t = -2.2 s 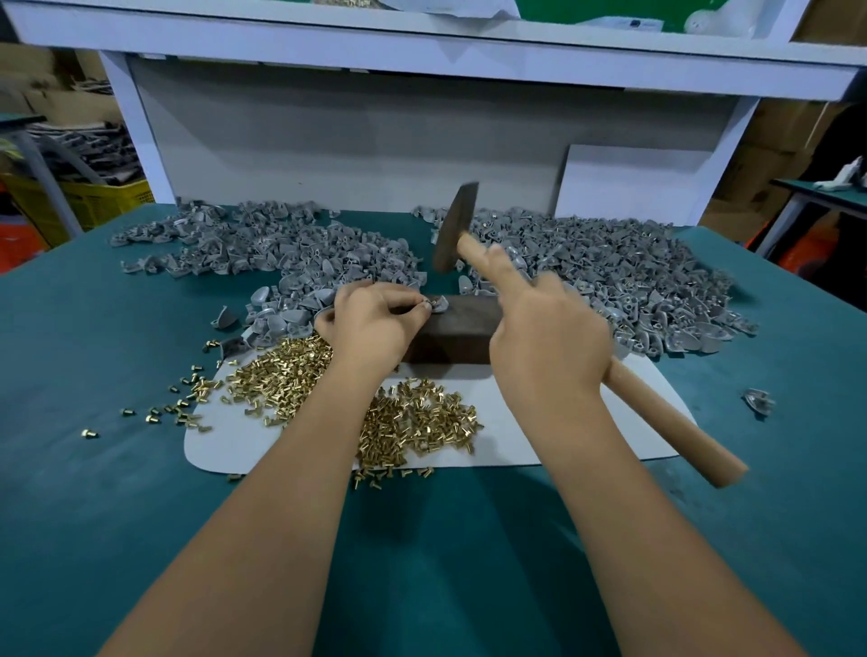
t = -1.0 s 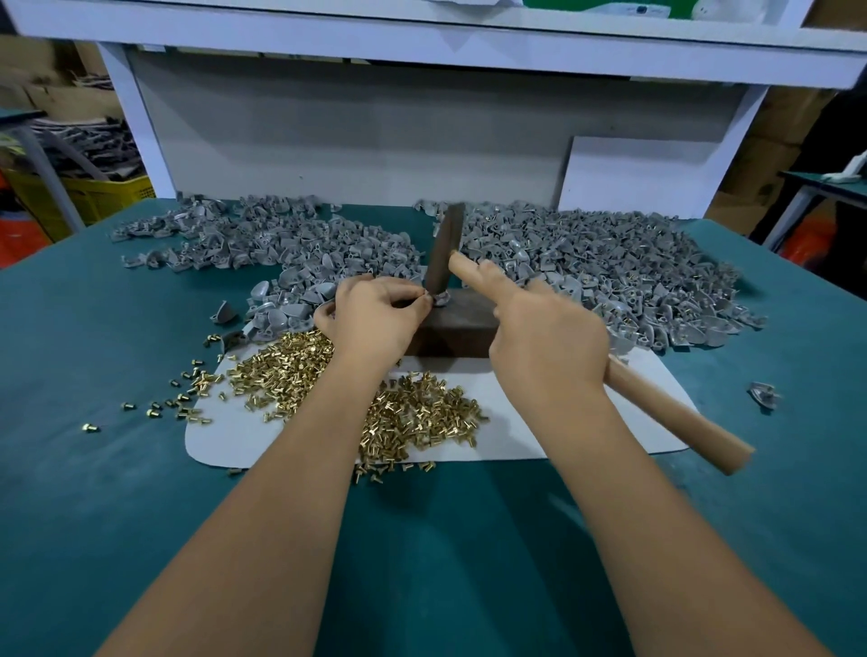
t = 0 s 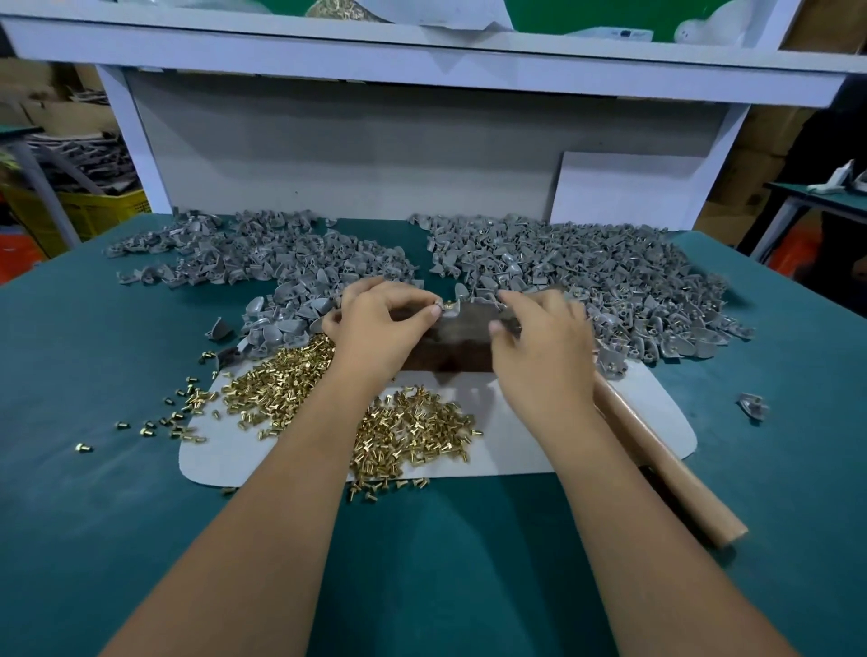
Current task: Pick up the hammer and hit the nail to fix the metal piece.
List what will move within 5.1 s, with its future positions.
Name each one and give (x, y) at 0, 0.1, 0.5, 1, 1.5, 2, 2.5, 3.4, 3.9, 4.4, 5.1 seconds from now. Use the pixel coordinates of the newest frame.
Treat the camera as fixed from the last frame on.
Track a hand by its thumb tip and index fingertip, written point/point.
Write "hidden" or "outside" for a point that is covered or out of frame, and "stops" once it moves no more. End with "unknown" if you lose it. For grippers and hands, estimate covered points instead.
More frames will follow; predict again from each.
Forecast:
small grey metal piece: hidden hidden hidden hidden hidden hidden hidden (398, 292) (441, 319) stops
left hand: (440, 302)/(442, 301) (446, 307)/(449, 299) (440, 318)/(441, 313) (412, 294)/(422, 288) (343, 307)/(364, 278) (360, 324)/(373, 316) (356, 282)/(352, 287) (424, 289)/(427, 285) (432, 317)/(438, 295) (430, 317)/(435, 313) (428, 318)/(434, 318)
right hand: (495, 318)/(501, 287) (464, 318)/(466, 279) (444, 321)/(441, 315) (455, 313)/(449, 311) (520, 286)/(530, 244) (345, 425)/(376, 409) (347, 402)/(361, 403) (427, 311)/(424, 314) (487, 299)/(480, 283) (458, 299)/(450, 297) (447, 309)/(440, 312)

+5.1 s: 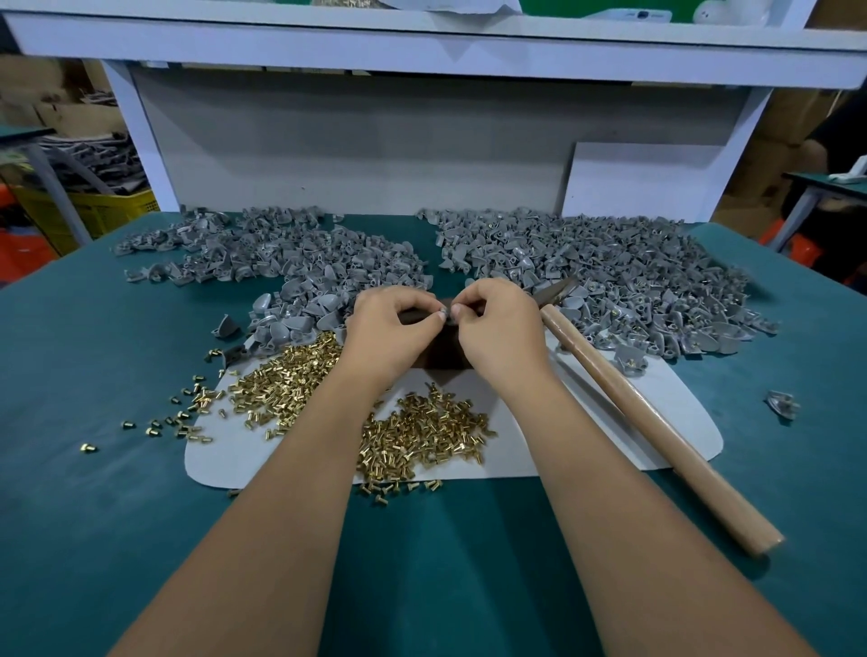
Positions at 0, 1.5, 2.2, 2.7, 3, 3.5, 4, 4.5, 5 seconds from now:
wooden-handled hammer: (633, 404) (633, 404) (633, 404) (633, 404) (633, 404) (633, 404) (635, 403) (631, 369) (643, 338)
right hand: (458, 304)/(450, 307) (471, 298)/(456, 291) (454, 304)/(445, 308) (472, 279)/(451, 305) (477, 277)/(448, 295) (452, 307)/(443, 288) (573, 337)/(585, 337) (581, 305)/(592, 310) (555, 274)/(541, 236)

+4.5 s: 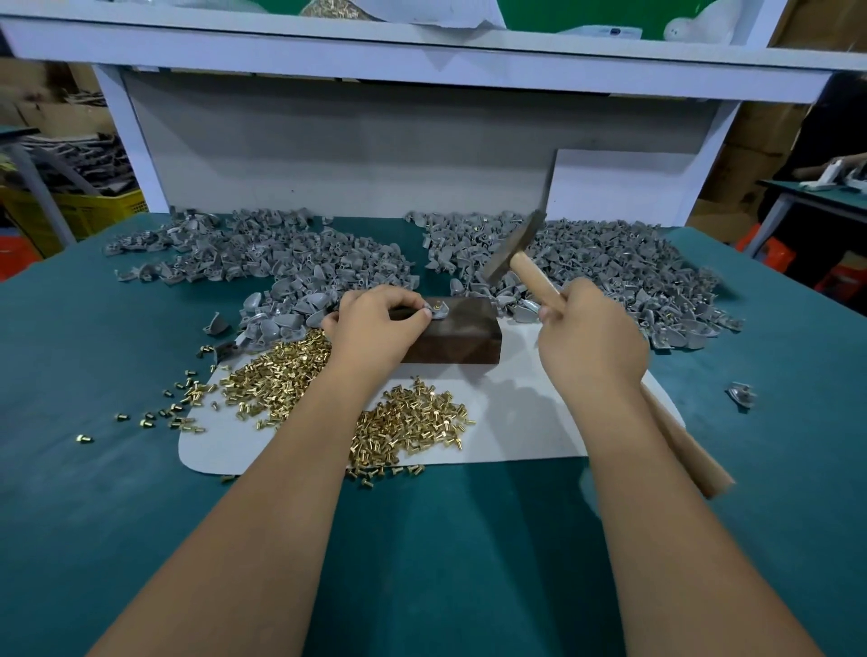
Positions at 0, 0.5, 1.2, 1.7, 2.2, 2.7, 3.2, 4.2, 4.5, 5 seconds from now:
wooden-handled hammer: (599, 359) (603, 328) (570, 364) (569, 369) (566, 357) (571, 339) (570, 366) (605, 400) stops
right hand: (556, 302)/(566, 307) (530, 272)/(517, 237) (507, 322)/(486, 257) (506, 327)/(484, 258) (508, 318)/(484, 248) (520, 317)/(510, 245) (511, 324)/(486, 260) (560, 353)/(555, 344) (547, 340)/(555, 333) (433, 277)/(455, 313)

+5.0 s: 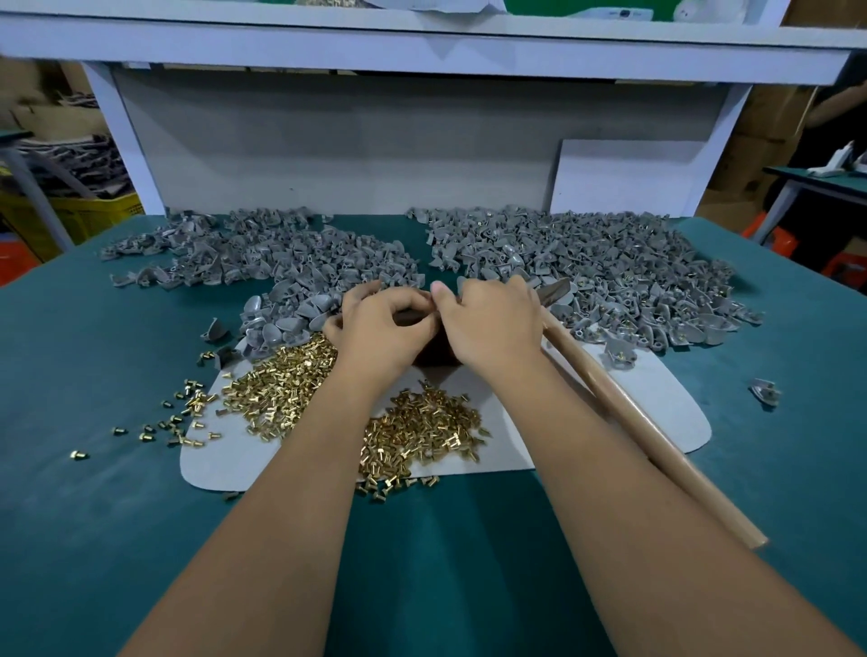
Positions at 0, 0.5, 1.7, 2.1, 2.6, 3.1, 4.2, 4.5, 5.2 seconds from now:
wooden-handled hammer: (629, 405) (629, 405) (635, 381) (608, 352) (596, 343) (592, 359) (626, 367) (638, 402) (630, 418)
right hand: (440, 275)/(463, 312) (455, 282)/(461, 304) (577, 324)/(589, 322) (527, 297)/(498, 233) (525, 300)/(499, 224) (511, 309)/(477, 243) (571, 318)/(566, 260) (587, 348)/(581, 345) (448, 302)/(442, 300)

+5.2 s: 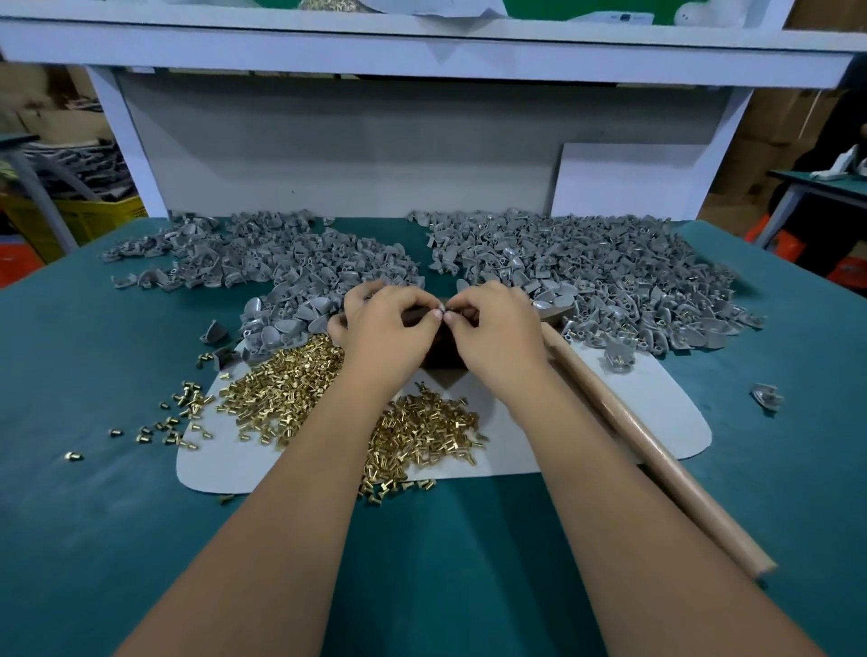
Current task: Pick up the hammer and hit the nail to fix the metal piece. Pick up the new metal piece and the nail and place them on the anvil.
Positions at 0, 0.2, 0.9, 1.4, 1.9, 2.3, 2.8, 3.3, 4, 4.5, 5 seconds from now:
small grey metal piece: (444, 312) (461, 290) hidden hidden hidden hidden hidden hidden hidden hidden hidden
small grey metal piece: hidden hidden hidden hidden hidden (411, 312) (413, 306) (422, 306) (440, 313) stops
left hand: (437, 304)/(442, 309) (413, 286)/(430, 284) (329, 326)/(355, 306) (340, 311)/(353, 306) (374, 284)/(378, 276) (407, 295)/(417, 286) (388, 283)/(397, 287) (418, 296)/(415, 276) (426, 307)/(431, 299) (438, 318)/(442, 313) (436, 318)/(442, 312)
right hand: (448, 305)/(442, 303) (466, 282)/(461, 278) (352, 401)/(375, 388) (351, 398)/(343, 403) (394, 350)/(378, 341) (491, 302)/(474, 289) (471, 304)/(463, 304) (472, 303)/(463, 300) (465, 306)/(464, 255) (453, 308)/(452, 253) (447, 311)/(443, 255)

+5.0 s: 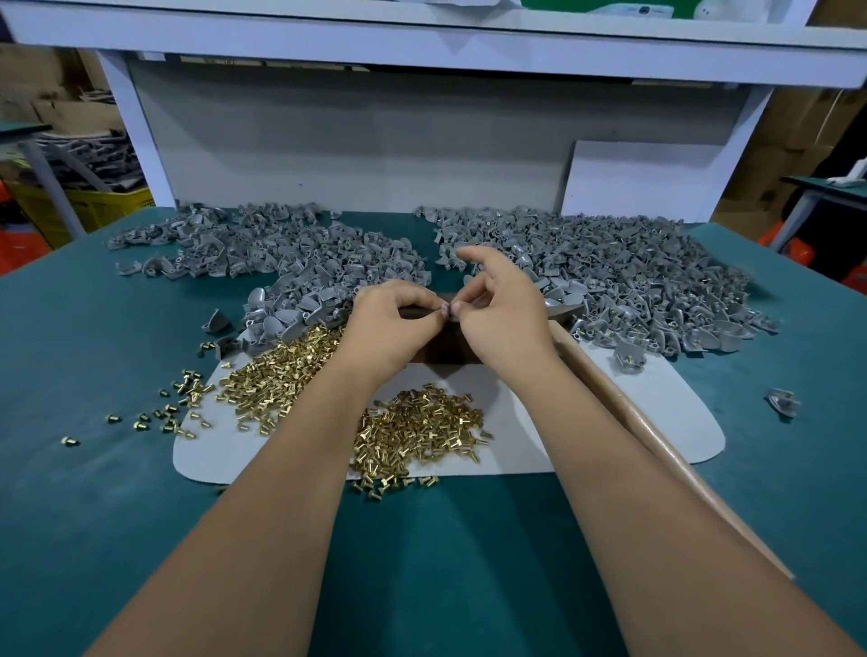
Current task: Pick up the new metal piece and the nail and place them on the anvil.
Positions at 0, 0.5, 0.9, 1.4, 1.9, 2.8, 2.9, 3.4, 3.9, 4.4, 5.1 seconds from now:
right hand: (454, 306)/(451, 248) (456, 307)/(443, 279) (480, 291)/(463, 285) (452, 297)/(453, 305) (454, 297)/(454, 308) (456, 295)/(452, 304) (457, 296)/(452, 304) (471, 278)/(456, 301) (459, 299)/(454, 306) (470, 285)/(456, 296) (459, 304)/(451, 307)

